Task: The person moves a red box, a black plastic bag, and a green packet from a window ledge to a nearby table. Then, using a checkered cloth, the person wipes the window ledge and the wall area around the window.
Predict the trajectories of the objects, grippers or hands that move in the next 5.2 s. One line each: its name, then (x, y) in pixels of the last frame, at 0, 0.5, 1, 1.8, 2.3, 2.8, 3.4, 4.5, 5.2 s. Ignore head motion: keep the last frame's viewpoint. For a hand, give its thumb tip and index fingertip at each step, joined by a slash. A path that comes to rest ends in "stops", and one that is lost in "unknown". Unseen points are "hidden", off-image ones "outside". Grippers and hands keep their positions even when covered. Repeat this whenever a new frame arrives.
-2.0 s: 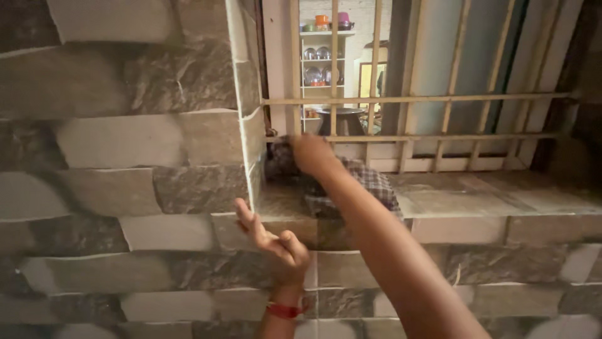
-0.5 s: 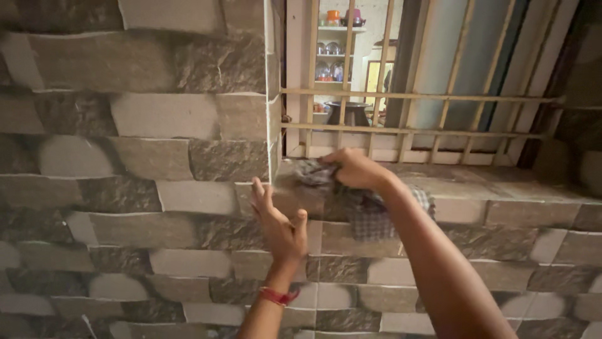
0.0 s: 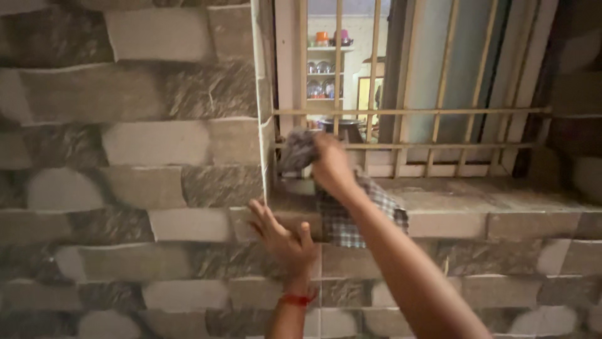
checkered cloth: (337, 202) (346, 213) (419, 198) (329, 177) (315, 166) (320, 172) (312, 165) (400, 182) (348, 184)
left hand: (306, 223)/(264, 204) (310, 236)/(260, 209) (318, 252)/(280, 212) (328, 203)/(282, 171) (331, 195)/(288, 171) (333, 196)/(286, 173) (333, 197)/(285, 173) (337, 211)/(296, 179) (328, 208)/(297, 176)
right hand: (323, 160)/(312, 142) (315, 191)/(290, 180) (375, 163)/(362, 143) (322, 159)/(321, 156) (324, 150)/(322, 150) (321, 156)/(325, 155) (318, 149)/(320, 151) (397, 141)/(389, 130) (358, 179)/(355, 179)

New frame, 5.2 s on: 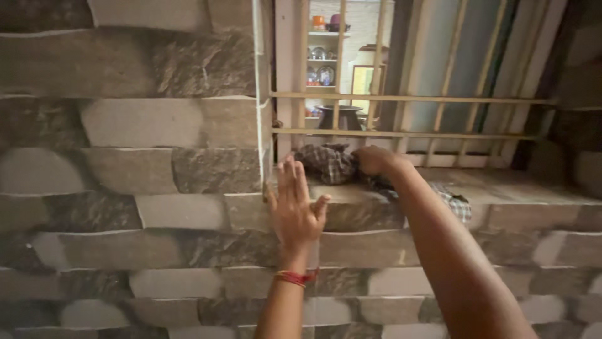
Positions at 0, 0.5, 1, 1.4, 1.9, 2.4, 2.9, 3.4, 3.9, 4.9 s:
checkered cloth: (348, 169) (479, 157) (413, 200) (399, 191) (358, 190) (353, 182) (349, 194) (342, 179) (327, 201) (364, 210)
left hand: (329, 194)/(296, 160) (357, 190)/(327, 157) (380, 190)/(351, 153) (374, 206)/(347, 166) (367, 210)/(335, 174) (366, 204)/(340, 173) (364, 209)/(333, 175) (281, 241)/(246, 220) (272, 233)/(233, 216) (347, 176)/(323, 155)
right hand: (359, 164)/(355, 164) (511, 123)/(501, 104) (358, 178)/(357, 146) (310, 179)/(304, 168) (296, 175)/(288, 150) (312, 146)/(301, 139) (306, 176)/(298, 159) (317, 147)/(302, 144) (294, 171)/(271, 165) (327, 175)/(320, 168)

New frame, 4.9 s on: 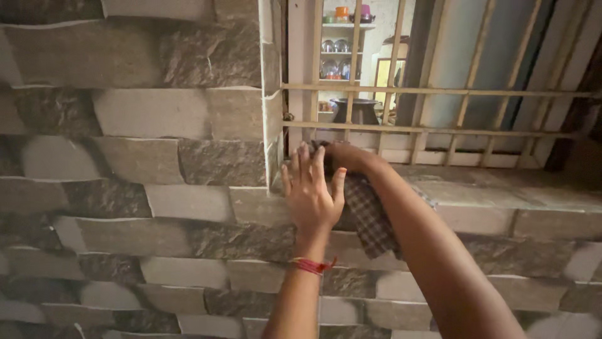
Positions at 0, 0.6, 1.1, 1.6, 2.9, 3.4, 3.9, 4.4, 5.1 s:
checkered cloth: (365, 205) (476, 215) (422, 216) (431, 208) (525, 236) (554, 242) (545, 225) (536, 230) (514, 225)
left hand: (343, 169)/(320, 147) (345, 166)/(326, 161) (388, 168)/(361, 141) (394, 165)/(362, 144) (420, 169)/(385, 151) (406, 151)/(372, 152) (411, 160)/(377, 157) stops
right hand: (328, 168)/(322, 162) (468, 183)/(430, 180) (437, 181)/(423, 170) (387, 171)/(380, 162) (549, 161)/(548, 143) (558, 175)/(560, 160) (508, 175)/(505, 170) (528, 161)/(519, 151) (492, 170)/(463, 154)

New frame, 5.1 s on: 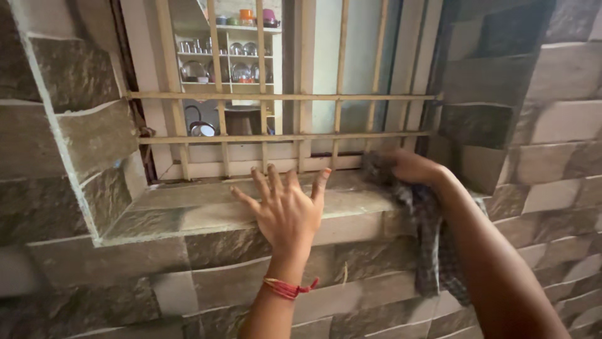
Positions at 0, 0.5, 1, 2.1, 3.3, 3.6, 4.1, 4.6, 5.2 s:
checkered cloth: (425, 217) (416, 207) (404, 209) (445, 215) (444, 215) (425, 218) (409, 265) (404, 247) (383, 231)
left hand: (326, 174)/(292, 175) (328, 175)/(294, 176) (328, 174)/(292, 176) (330, 179)/(293, 175) (331, 181)/(298, 175) (331, 178)/(297, 175) (339, 193)/(311, 175) (287, 195)/(259, 186) (292, 197)/(259, 185)
right hand: (400, 170)/(375, 157) (377, 167)/(359, 156) (369, 172)/(349, 160) (436, 154)/(430, 143) (407, 177)/(387, 165) (401, 169)/(383, 151) (398, 197)/(388, 174) (394, 184)/(380, 167) (343, 184)/(321, 171)

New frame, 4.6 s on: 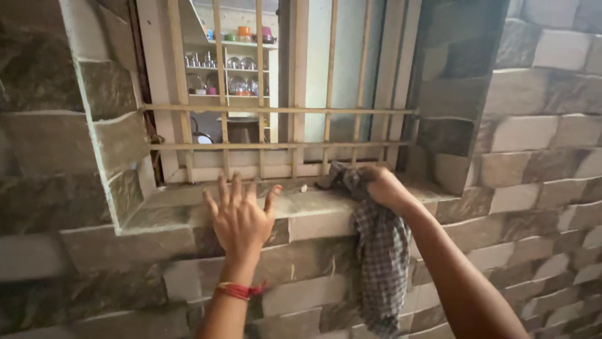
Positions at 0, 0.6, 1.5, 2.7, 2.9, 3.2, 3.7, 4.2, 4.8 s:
checkered cloth: (378, 237) (361, 225) (372, 249) (425, 226) (419, 208) (406, 196) (374, 198) (332, 218) (312, 252)
left hand: (275, 187)/(251, 180) (279, 188)/(251, 179) (286, 206)/(263, 183) (298, 178)/(265, 165) (296, 179)/(265, 167) (293, 181)/(268, 171) (294, 182)/(269, 175) (296, 179)/(265, 168) (233, 199)/(202, 176)
right hand: (369, 183)/(357, 168) (325, 184)/(306, 173) (373, 187)/(362, 173) (412, 175)/(409, 163) (401, 172)/(400, 165) (379, 174)/(375, 168) (346, 177)/(342, 169) (289, 194)/(275, 181) (312, 184)/(291, 170)

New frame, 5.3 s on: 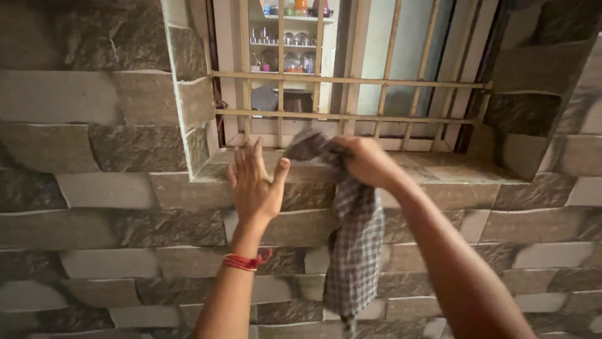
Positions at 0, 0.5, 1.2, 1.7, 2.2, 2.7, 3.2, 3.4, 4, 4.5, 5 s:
checkered cloth: (354, 221) (420, 221) (358, 190) (335, 200) (319, 206) (292, 203) (292, 212) (285, 202) (285, 213) (295, 233) (335, 228)
left hand: (287, 163)/(257, 139) (298, 159)/(271, 146) (297, 158)/(272, 151) (282, 184)/(250, 132) (231, 189)/(200, 152) (226, 196)/(192, 157) (231, 198)/(194, 161) (232, 197)/(192, 161) (231, 199)/(178, 159) (220, 206)/(181, 159) (226, 201)/(191, 165)
right hand: (350, 159)/(328, 144) (415, 162)/(398, 147) (332, 156)/(312, 148) (298, 179)/(280, 174) (299, 145)/(299, 143) (263, 155)/(249, 145) (274, 156)/(247, 148) (281, 139)/(270, 128) (249, 161)/(223, 158) (290, 182)/(264, 189) (311, 171)/(290, 163)

